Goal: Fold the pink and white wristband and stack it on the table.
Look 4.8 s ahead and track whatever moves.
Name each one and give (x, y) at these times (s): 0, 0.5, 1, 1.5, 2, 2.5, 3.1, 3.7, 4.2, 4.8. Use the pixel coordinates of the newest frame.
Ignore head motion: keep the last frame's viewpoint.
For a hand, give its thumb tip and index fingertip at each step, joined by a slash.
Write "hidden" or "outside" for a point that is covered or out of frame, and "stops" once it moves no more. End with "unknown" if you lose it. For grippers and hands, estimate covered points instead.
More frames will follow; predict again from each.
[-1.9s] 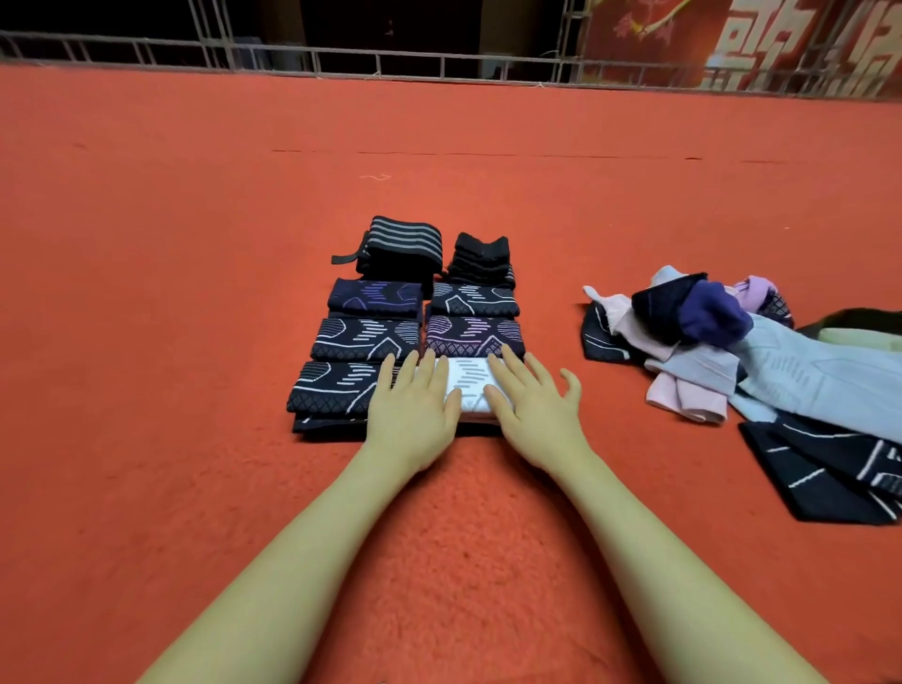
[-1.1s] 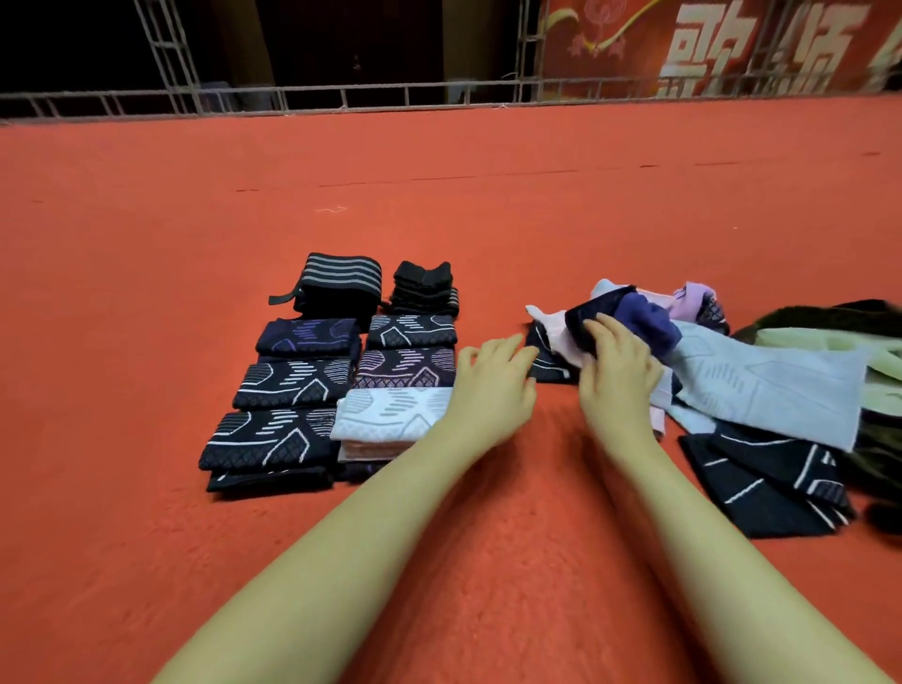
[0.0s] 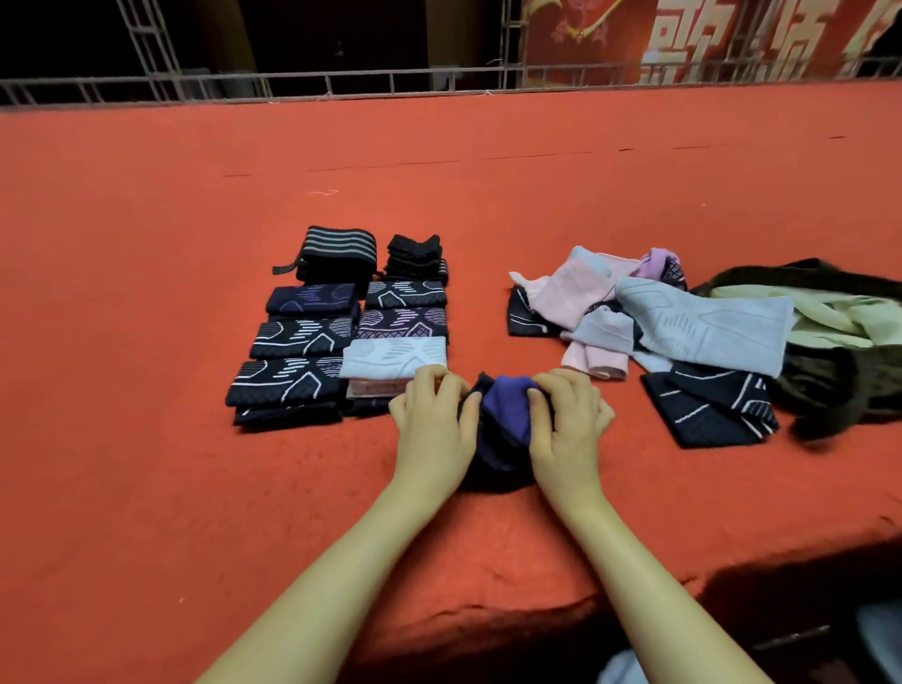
navy and purple patterned sleeve: (502, 427) (429, 456) (443, 452) (436, 452) (427, 450) (425, 459) (414, 486) (401, 436) (398, 452) (389, 464)
left hand: (474, 397)/(467, 400) (361, 456)/(357, 434) (419, 463)/(413, 429) (400, 452)/(400, 454) (376, 450)/(375, 442) (399, 471)/(388, 471) (402, 480)/(392, 471) (340, 436)/(329, 421) (424, 430)/(414, 416) (408, 486)/(402, 486)
right hand: (533, 390)/(527, 379) (488, 419)/(492, 401) (472, 442)/(471, 440) (463, 437)/(470, 442) (490, 403)/(487, 412) (446, 430)/(416, 393) (420, 433)/(439, 445) (470, 385)/(468, 384) (455, 421)/(468, 436) (417, 440)/(409, 437)

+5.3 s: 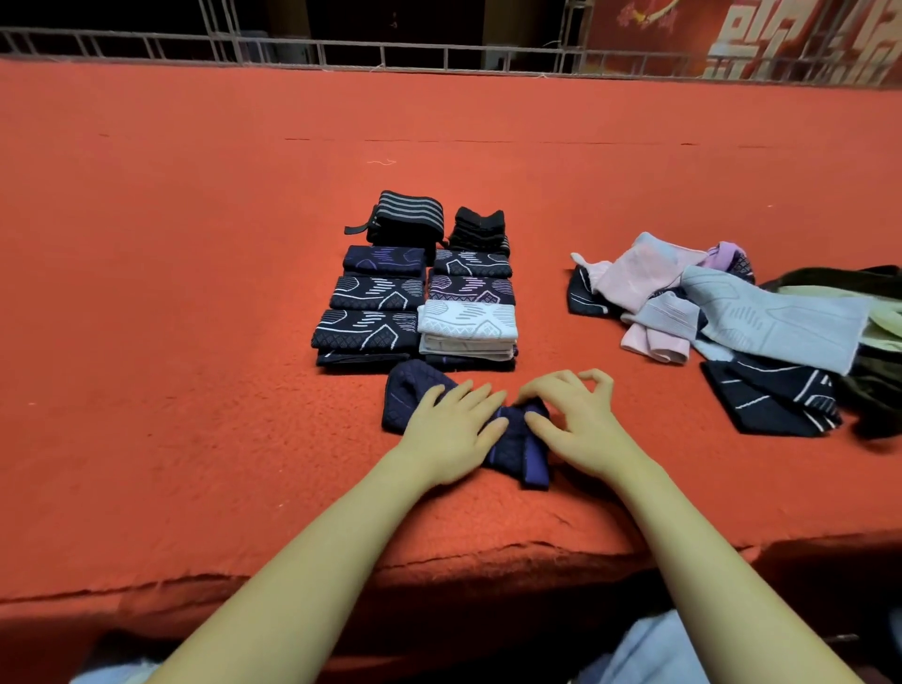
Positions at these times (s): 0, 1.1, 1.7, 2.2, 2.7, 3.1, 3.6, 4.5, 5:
navy and purple patterned sleeve: (472, 423) (492, 399) (486, 401) (499, 392) (461, 384) (456, 402) (456, 404) (463, 415) (460, 416)
left hand: (505, 413)/(506, 383) (471, 396)/(471, 356) (460, 436)/(439, 405) (425, 400)/(416, 401) (396, 355)/(381, 353) (488, 443)/(470, 410) (485, 402)/(479, 407) (440, 419)/(406, 378) (505, 429)/(491, 379)
right hand: (533, 415)/(515, 404) (543, 347)/(546, 362) (539, 424)/(583, 426) (586, 382)/(578, 378) (546, 324)/(555, 304) (519, 405)/(552, 392) (537, 395)/(543, 390) (530, 410)/(537, 378) (538, 420)/(572, 418)

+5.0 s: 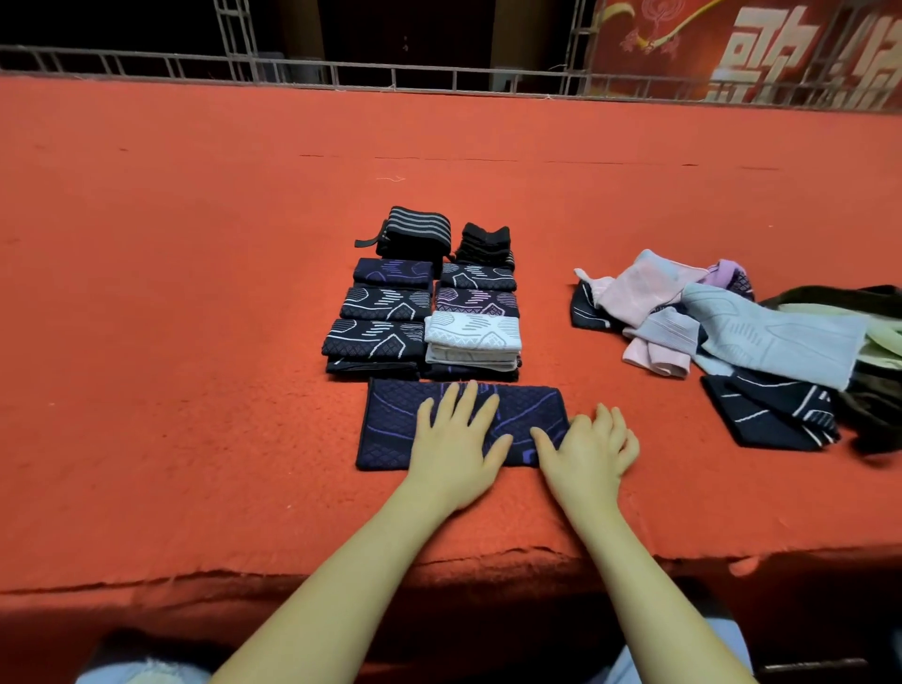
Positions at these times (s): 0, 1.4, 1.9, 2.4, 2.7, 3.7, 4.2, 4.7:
navy and purple patterned sleeve: (465, 424) (430, 421) (433, 420) (481, 417) (480, 420) (401, 364) (389, 399) (371, 400)
left hand: (509, 437)/(496, 389) (388, 433)/(371, 428) (385, 419)/(391, 368) (476, 394)/(484, 366) (470, 421)/(480, 383) (374, 367)/(376, 321) (359, 386)/(360, 374) (350, 430)/(336, 423)
right hand: (541, 430)/(574, 428) (438, 434)/(443, 388) (452, 429)/(450, 417) (519, 388)/(514, 365) (491, 406)/(493, 388) (417, 368)/(416, 355) (404, 386)/(407, 375) (382, 430)/(385, 417)

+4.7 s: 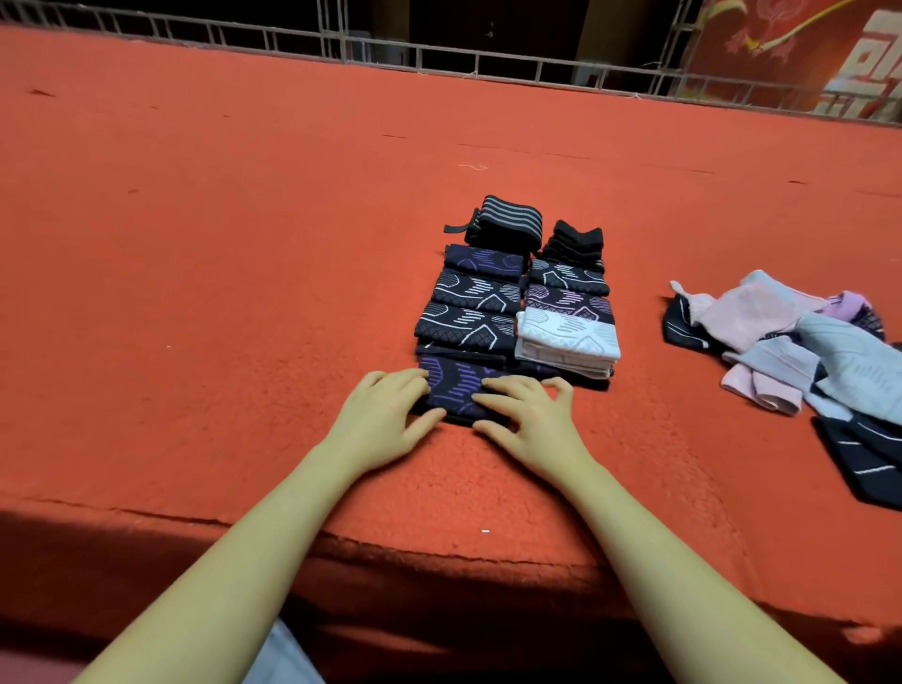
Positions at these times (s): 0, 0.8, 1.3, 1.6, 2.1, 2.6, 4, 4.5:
pink and white wristband: (769, 374) (769, 374) (769, 374) (766, 368) (771, 381) (729, 416) (629, 427) (621, 414)
left hand: (440, 415)/(423, 405) (491, 405)/(481, 384) (719, 408)/(706, 388) (735, 399)/(734, 374) (755, 380)/(747, 382) (706, 414)/(707, 414) (623, 410)/(604, 414) (576, 375)/(568, 394)
right hand: (472, 420)/(471, 406) (535, 404)/(521, 376) (758, 411)/(766, 390) (753, 405)/(772, 402) (766, 384)/(751, 388) (750, 415)/(762, 388) (647, 429)/(649, 423) (680, 404)/(667, 416)

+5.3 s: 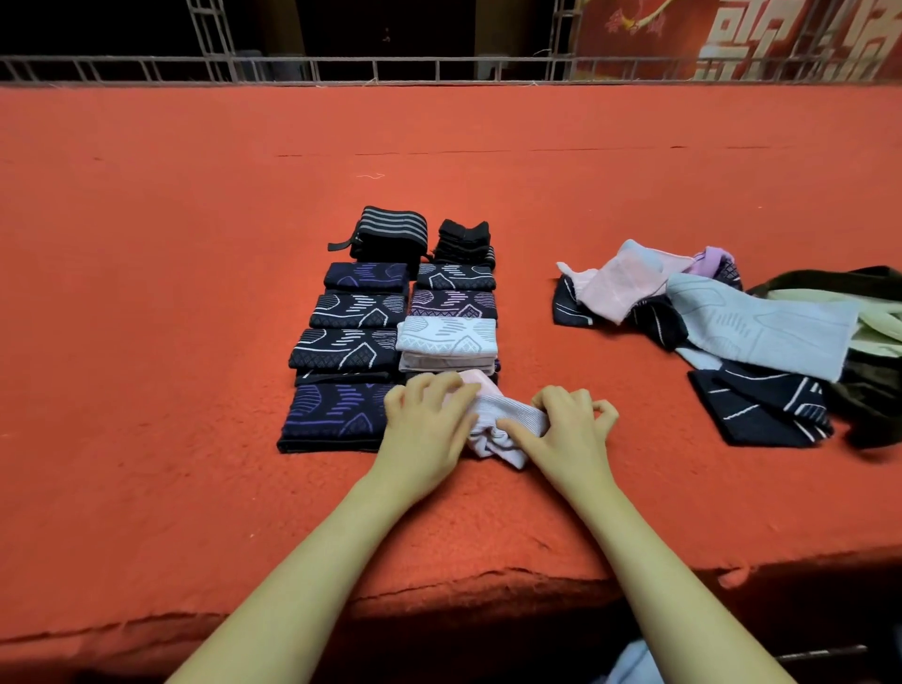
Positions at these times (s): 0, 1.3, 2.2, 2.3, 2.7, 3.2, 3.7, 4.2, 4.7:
pink and white wristband: (495, 420) (478, 410) (482, 409) (482, 408) (481, 411) (482, 412) (489, 425) (489, 413) (495, 433)
left hand: (469, 410)/(472, 387) (487, 417)/(465, 423) (486, 422)/(472, 430) (485, 426)/(475, 429) (477, 427)/(470, 424) (489, 433)/(488, 424) (477, 418)/(476, 416) (452, 367)/(446, 384) (477, 404)/(480, 396)
right hand: (500, 421)/(530, 419) (511, 413)/(529, 411) (499, 411)/(508, 394) (503, 418)/(502, 406) (506, 434)/(510, 420) (530, 425)/(523, 414) (501, 438)/(497, 419) (541, 404)/(544, 415) (495, 431)/(490, 405)

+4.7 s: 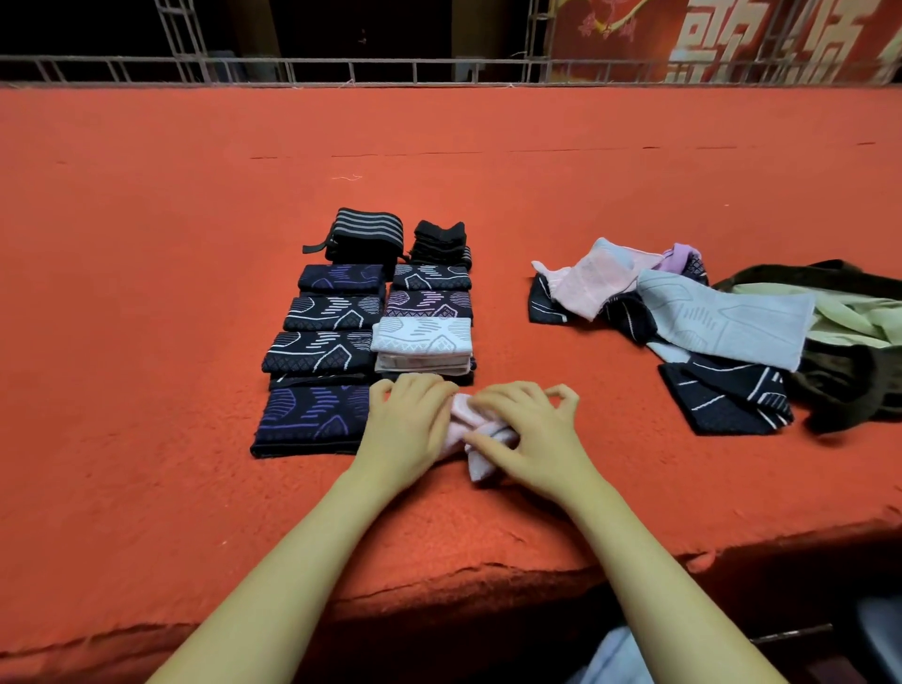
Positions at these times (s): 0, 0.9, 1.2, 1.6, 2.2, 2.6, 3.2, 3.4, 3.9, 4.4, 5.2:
pink and white wristband: (469, 430) (478, 405) (485, 407) (479, 408) (490, 386) (503, 396) (513, 403) (512, 412) (510, 433) (503, 423) (488, 427)
left hand: (452, 403)/(455, 395) (445, 374)/(434, 388) (487, 419)/(481, 408) (477, 414)/(475, 413) (452, 396)/(452, 388) (517, 430)/(512, 394) (518, 401)/(510, 395) (530, 377)/(529, 348) (526, 408)/(515, 377) (501, 384)/(481, 398) (442, 441)/(416, 433)
right hand: (468, 428)/(464, 403) (535, 375)/(540, 386) (538, 368)/(539, 365) (492, 425)/(507, 404) (562, 376)/(548, 360) (586, 372)/(571, 359) (563, 374)/(559, 373) (578, 371)/(579, 395) (568, 418)/(550, 391) (569, 392)/(573, 395) (526, 427)/(540, 389)

